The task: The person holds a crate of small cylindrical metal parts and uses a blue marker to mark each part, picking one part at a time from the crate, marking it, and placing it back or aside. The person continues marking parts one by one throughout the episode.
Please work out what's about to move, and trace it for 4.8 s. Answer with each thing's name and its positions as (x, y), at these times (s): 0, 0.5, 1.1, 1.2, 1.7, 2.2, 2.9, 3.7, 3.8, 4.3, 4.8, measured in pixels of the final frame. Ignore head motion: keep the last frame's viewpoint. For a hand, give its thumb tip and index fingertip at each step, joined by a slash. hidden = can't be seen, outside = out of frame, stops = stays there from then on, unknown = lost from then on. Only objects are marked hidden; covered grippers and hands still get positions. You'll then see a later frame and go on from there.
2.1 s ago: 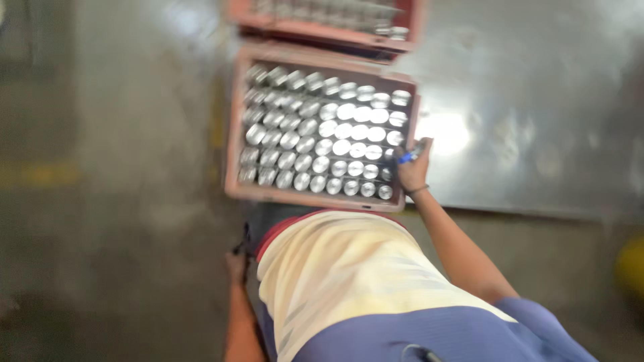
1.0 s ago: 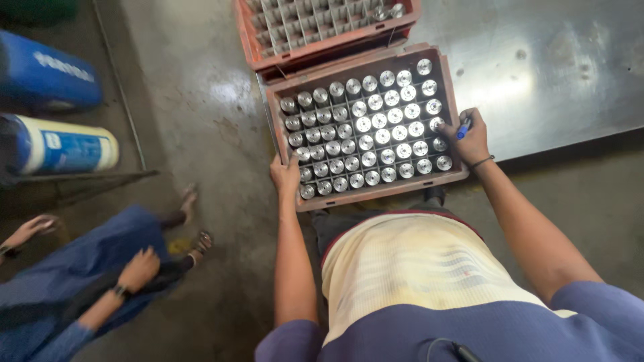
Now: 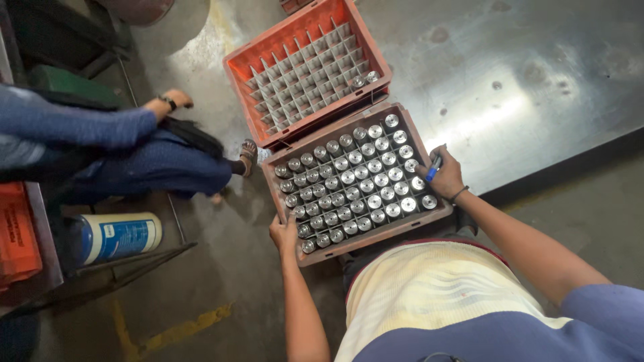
blue marker: (434, 168) (431, 166) (435, 169) (436, 170) (449, 173) (447, 170) (449, 169) (454, 166) stops
metal cylinder: (308, 246) (308, 246) (308, 246) (308, 246) (308, 246) (308, 246) (308, 246) (320, 246) (320, 245) (322, 243) (305, 234)
left hand: (294, 206)/(286, 204) (293, 205)/(285, 204) (296, 208)/(283, 210) (295, 207)/(281, 208) (292, 205)/(288, 209) (289, 205)/(294, 205) (289, 206)/(295, 203) (317, 236)/(319, 236) (318, 238)/(320, 238) (327, 243)/(323, 237) (282, 225)/(307, 218)
right hand: (414, 166)/(430, 157) (416, 165)/(428, 153) (421, 168)/(432, 156) (420, 170)/(433, 158) (431, 172)/(445, 160) (427, 169)/(442, 158) (424, 168)/(443, 161) (428, 166)/(446, 157) stops

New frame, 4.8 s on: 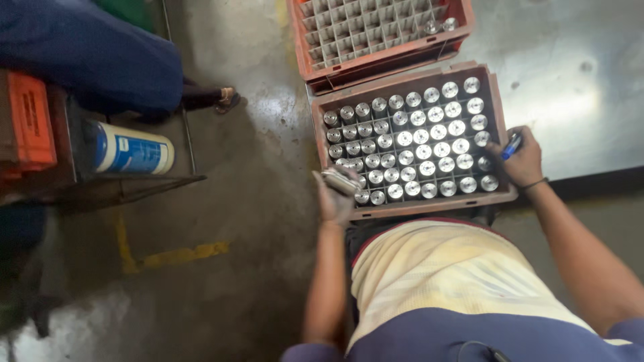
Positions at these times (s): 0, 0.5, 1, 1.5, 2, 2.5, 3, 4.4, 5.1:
blue marker: (512, 146) (478, 181) (440, 219) (435, 213) (438, 214) (442, 210) (417, 221) (430, 217) (416, 223)
metal cylinder: (340, 182) (379, 188) (380, 185) (384, 190) (355, 195) hidden hidden (353, 200) (353, 200)
metal cylinder: (349, 181) (349, 181) (349, 181) (349, 181) (348, 183) (348, 185) (369, 192) hidden hidden
metal cylinder: hidden hidden hidden hidden hidden hidden hidden (347, 181) (364, 194)
left hand: (311, 170)/(339, 168) (364, 175)/(375, 167) (368, 171)/(380, 167) (371, 173)/(383, 167) (361, 195)/(347, 186) (350, 196)/(335, 178) (349, 179)/(364, 176) (346, 183)/(339, 174) (360, 183)/(366, 178)
right hand: (483, 142)/(506, 134) (451, 176)/(446, 158) (415, 214)/(407, 202) (405, 216)/(398, 205) (411, 209)/(406, 196) (419, 203)/(418, 194) (398, 219)/(393, 205) (404, 214)/(401, 201) (395, 225)/(391, 212)

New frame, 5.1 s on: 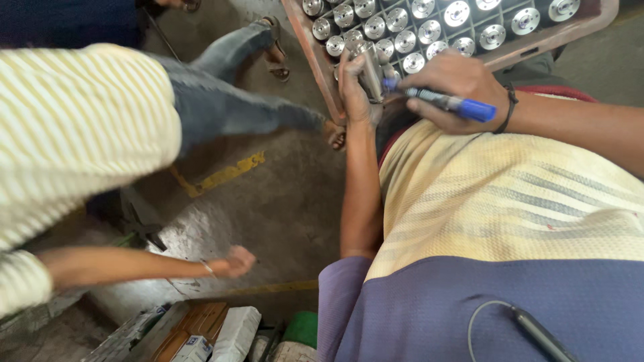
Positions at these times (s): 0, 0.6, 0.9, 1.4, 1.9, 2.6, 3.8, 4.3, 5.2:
blue marker: (441, 100) (462, 73) (471, 76) (453, 97) (477, 70) (502, 49) (495, 65) (513, 54) (479, 89)
metal cylinder: hidden hidden (366, 53) (388, 53) (374, 62) hidden hidden hidden hidden
left hand: (359, 60)/(368, 48) (392, 64)/(368, 49) (368, 58)/(355, 37) (378, 35)/(382, 21) (388, 60)/(375, 46) (404, 44)/(384, 29) (399, 48)/(381, 32) (418, 35)/(397, 22) (409, 9)/(416, 5)
right hand: (411, 111)/(402, 95) (429, 75)/(428, 59) (433, 81)/(431, 64) (426, 102)/(420, 86) (443, 67)/(445, 51) (463, 47)/(467, 30) (459, 60)/(464, 42) (475, 51)/(482, 30) (450, 84)/(452, 62)

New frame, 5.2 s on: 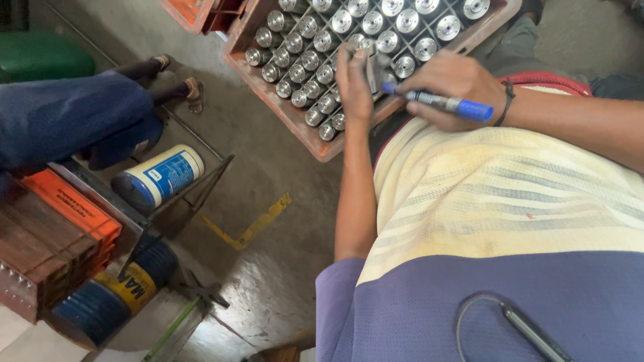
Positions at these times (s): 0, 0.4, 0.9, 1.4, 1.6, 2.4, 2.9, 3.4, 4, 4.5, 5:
blue marker: (439, 102) (464, 65) (471, 61) (446, 98) (446, 98) (480, 55) (448, 96) (465, 76) (478, 61) (481, 58) (460, 84)
metal cylinder: hidden hidden hidden hidden hidden (388, 42) (392, 41) (383, 32) (395, 26) hidden hidden
left hand: (361, 50)/(368, 42) (384, 62)/(363, 52) (398, 54)/(370, 42) (356, 30)/(387, 23) (375, 37)/(377, 29) (411, 38)/(386, 27) (371, 19)/(399, 14) (395, 28)/(384, 24) (403, 47)/(382, 38) (415, 44)/(392, 56) (364, 9)/(393, 1)
right hand: (412, 104)/(407, 87) (430, 69)/(430, 52) (440, 63)/(437, 47) (418, 93)/(410, 78) (420, 94)/(414, 78) (446, 55)/(449, 36) (424, 89)/(420, 72) (433, 77)/(433, 59) (445, 59)/(446, 41) (447, 56)/(449, 36) (433, 79)/(430, 62)

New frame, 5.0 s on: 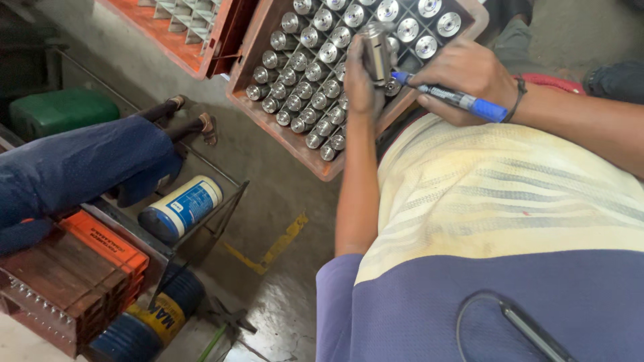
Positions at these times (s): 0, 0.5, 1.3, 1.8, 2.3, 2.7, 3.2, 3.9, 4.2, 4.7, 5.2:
blue marker: (450, 96) (448, 97) (459, 76) (433, 112) (442, 97) (446, 85) (426, 94) (437, 96) (436, 96) (433, 94) (417, 114)
metal cylinder: hidden hidden (382, 84) (372, 68) (373, 72) hidden hidden hidden hidden hidden hidden
metal cylinder: hidden hidden hidden hidden hidden (373, 100) (370, 84) (380, 101) (377, 102) hidden hidden
metal cylinder: hidden hidden hidden hidden hidden hidden hidden hidden hidden (368, 114) (359, 96)
left hand: (353, 37)/(379, 26) (376, 45)/(379, 34) (396, 89)/(372, 91) (350, 54)/(369, 51) (372, 64)/(375, 64) (389, 102)/(363, 106) (349, 70)/(368, 58) (364, 91)/(365, 89) (364, 113)/(354, 122) (380, 117)/(358, 115) (330, 92)/(347, 78)
right hand: (424, 94)/(419, 79) (419, 96)/(415, 81) (427, 78)/(427, 63) (411, 107)/(404, 96) (416, 103)/(411, 88) (417, 90)/(414, 75) (401, 109)/(394, 97) (410, 105)/(403, 91) (411, 103)/(404, 89) (406, 103)/(400, 89) (395, 126)/(386, 118)

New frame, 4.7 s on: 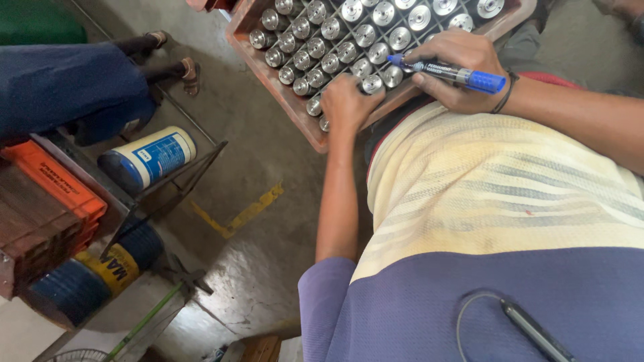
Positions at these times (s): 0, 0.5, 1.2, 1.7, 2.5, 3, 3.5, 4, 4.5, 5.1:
blue marker: (447, 72) (426, 90) (444, 77) (447, 72) (423, 101) (440, 69) (431, 74) (431, 93) (459, 56) (445, 84)
metal cylinder: (369, 85) (363, 65) (367, 97) hidden hidden hidden hidden hidden hidden hidden
metal cylinder: hidden hidden hidden (336, 57) (361, 66) hidden hidden hidden hidden hidden
metal cylinder: hidden hidden hidden hidden hidden (360, 34) (368, 45) (370, 54) hidden hidden
metal cylinder: hidden hidden hidden hidden hidden hidden hidden hidden (374, 16) (385, 33)
left hand: (381, 91)/(359, 85) (333, 54)/(353, 43) (375, 96)/(368, 90) (342, 60)/(324, 48) (345, 49)/(359, 45) (375, 35)/(349, 29) (343, 24)/(369, 19) (362, 33)/(370, 26) (387, 19)/(359, 14) (365, 9)/(394, 11)
right hand: (416, 78)/(413, 60) (401, 101)/(394, 89) (415, 82)/(411, 65) (414, 78)/(410, 62) (402, 104)/(393, 91) (413, 73)/(407, 55) (405, 83)/(398, 67) (407, 94)/(402, 79) (430, 56)/(429, 38) (415, 80)/(413, 64)

